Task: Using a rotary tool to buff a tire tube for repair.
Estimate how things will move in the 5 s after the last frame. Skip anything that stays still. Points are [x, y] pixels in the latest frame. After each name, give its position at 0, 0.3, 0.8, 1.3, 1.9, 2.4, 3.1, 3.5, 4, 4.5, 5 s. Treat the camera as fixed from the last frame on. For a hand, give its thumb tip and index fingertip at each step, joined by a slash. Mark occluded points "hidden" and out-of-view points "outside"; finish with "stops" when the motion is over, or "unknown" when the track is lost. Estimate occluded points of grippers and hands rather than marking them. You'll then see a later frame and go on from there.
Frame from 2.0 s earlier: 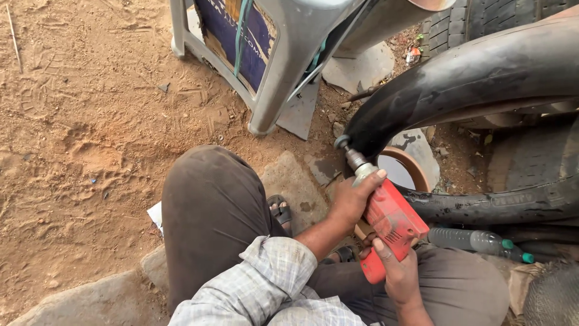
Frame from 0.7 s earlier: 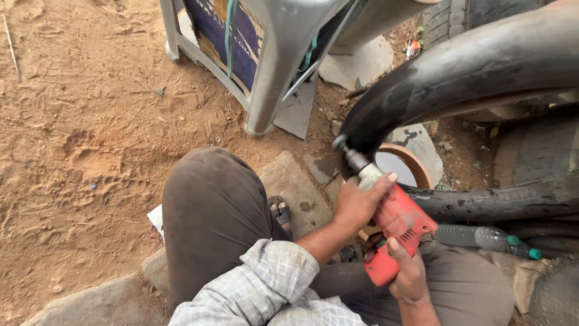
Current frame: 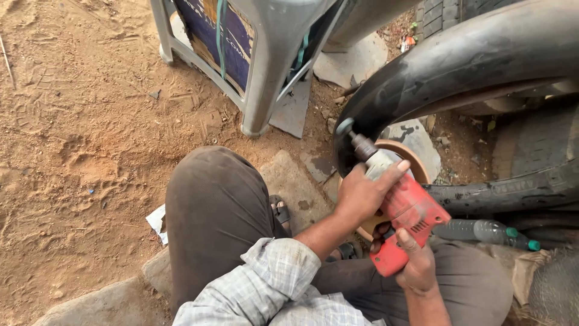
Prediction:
red electric drill with buffing wheel: [404, 197] [403, 201] [418, 200] [420, 201] [418, 193] [413, 198] [393, 200] [388, 200] [382, 195] [385, 201] [390, 202]
left hand: [403, 168]/[385, 181] [399, 169]/[382, 183] [414, 172]/[387, 180] [417, 177]/[387, 180] [414, 175]/[383, 173] [405, 179]/[380, 177] [386, 169]/[375, 179] [378, 166]/[373, 174] [371, 163]/[369, 174] [378, 170]/[375, 182] [387, 172]/[373, 185]
right hand: [402, 234]/[388, 221] [401, 234]/[388, 218] [419, 235]/[402, 219] [430, 231]/[410, 219] [431, 225]/[405, 215] [420, 232]/[400, 221] [394, 233]/[384, 216] [380, 234]/[374, 219] [373, 233]/[370, 220] [382, 237]/[376, 228] [392, 238]/[381, 221]

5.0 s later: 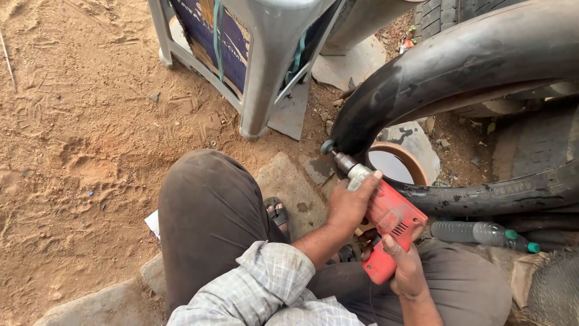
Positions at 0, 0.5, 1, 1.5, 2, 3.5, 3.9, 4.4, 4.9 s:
red electric drill with buffing wheel: [385, 205] [394, 205] [422, 199] [436, 188] [423, 188] [418, 190] [421, 191] [420, 190] [413, 191]
left hand: [381, 175]/[369, 188] [387, 175]/[372, 186] [412, 176]/[392, 187] [427, 176]/[410, 181] [421, 176]/[405, 182] [415, 176]/[392, 176] [422, 184]/[397, 179] [419, 183]/[391, 178] [415, 182]/[390, 178]
right hand: [388, 240]/[377, 224] [399, 238]/[385, 222] [441, 232]/[417, 220] [458, 218]/[431, 217] [445, 209]/[426, 209] [432, 212]/[417, 209] [415, 222]/[430, 206] [412, 218]/[425, 203] [409, 217]/[422, 203]

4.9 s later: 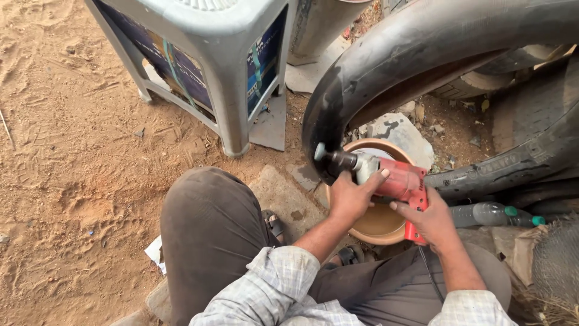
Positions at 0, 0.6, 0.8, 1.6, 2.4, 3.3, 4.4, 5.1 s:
left hand: [387, 172]/[367, 171] [390, 170]/[368, 173] [393, 173]/[372, 172] [394, 175]/[367, 174] [393, 180]/[365, 181] [396, 179]/[368, 178] [399, 179]/[369, 178] [395, 177]/[364, 174]
right hand: [395, 205]/[408, 190] [397, 203]/[411, 186] [398, 206]/[410, 192] [394, 208]/[405, 196] [396, 211]/[406, 201] [398, 214]/[409, 202] [391, 216]/[395, 203] [388, 214]/[393, 200]

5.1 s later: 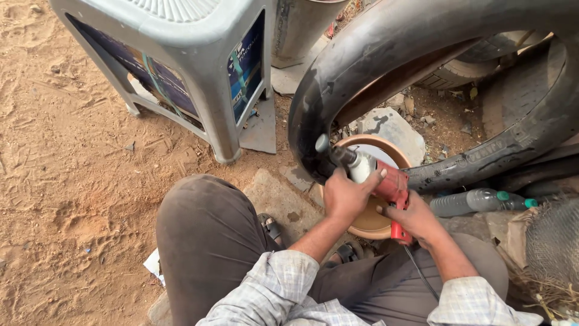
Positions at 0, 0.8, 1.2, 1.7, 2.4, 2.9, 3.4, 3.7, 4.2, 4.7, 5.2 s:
red electric drill with buffing wheel: [385, 179] [377, 172] [379, 176] [384, 173] [387, 181] [387, 182] [379, 173] [378, 175] [377, 166] [372, 169] [376, 165]
left hand: [382, 172]/[352, 172] [370, 164]/[345, 164] [372, 169]/[347, 170] [376, 168]/[350, 170] [380, 174]/[354, 175] [380, 174]/[354, 175] [371, 169]/[347, 173] [370, 167]/[346, 172] [366, 164]/[343, 165] stops
right hand: [378, 210]/[384, 195] [375, 200]/[386, 186] [379, 204]/[393, 194] [380, 201]/[393, 187] [386, 207]/[398, 197] [384, 208]/[387, 198] [379, 200]/[391, 192] [380, 201]/[390, 193] [376, 195]/[395, 183] [376, 196]/[397, 182] [372, 193]/[396, 177]

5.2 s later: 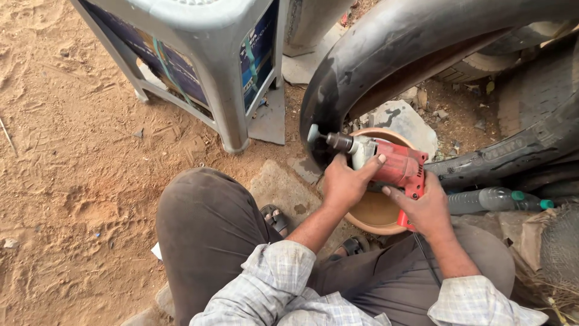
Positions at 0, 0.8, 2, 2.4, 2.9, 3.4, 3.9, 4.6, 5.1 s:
red electric drill with buffing wheel: [392, 163] [393, 164] [402, 179] [398, 185] [396, 184] [394, 185] [386, 172] [398, 168] [396, 165]
left hand: [380, 160]/[355, 158] [380, 160]/[357, 162] [400, 170]/[371, 170] [394, 177]/[369, 181] [393, 177]/[365, 179] [390, 178]/[360, 176] [376, 164]/[350, 166] [384, 161]/[360, 157] [383, 158]/[359, 154]
right hand: [386, 191]/[411, 176] [391, 191]/[414, 180] [399, 205]/[407, 194] [399, 213]/[403, 204] [395, 212]/[399, 204] [393, 214]/[398, 205] [385, 199]/[400, 187] [406, 196]/[416, 180] [404, 195]/[416, 178]

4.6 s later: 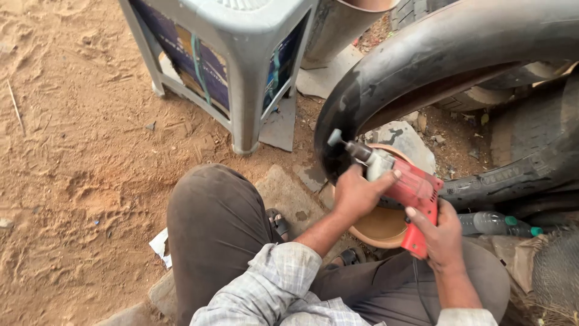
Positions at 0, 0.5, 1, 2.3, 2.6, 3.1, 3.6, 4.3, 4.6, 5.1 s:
red electric drill with buffing wheel: [406, 183] [404, 180] [396, 176] [392, 178] [396, 179] [401, 193] [383, 185] [380, 183] [408, 198] [386, 184]
left hand: [396, 173]/[371, 169] [395, 171]/[370, 166] [386, 167]/[363, 163] [381, 167]/[357, 165] [384, 169]/[360, 166] [389, 186]/[372, 176] [376, 165]/[354, 168] [373, 161]/[353, 168] [400, 178]/[376, 176] [378, 164]/[357, 169]
right hand: [411, 210]/[420, 196] [409, 209]/[421, 194] [401, 204]/[413, 189] [395, 206]/[408, 195] [400, 208]/[405, 197] [423, 223]/[396, 227] [398, 211]/[379, 217] [393, 208]/[374, 207] [424, 226]/[399, 228] [400, 208]/[381, 203]

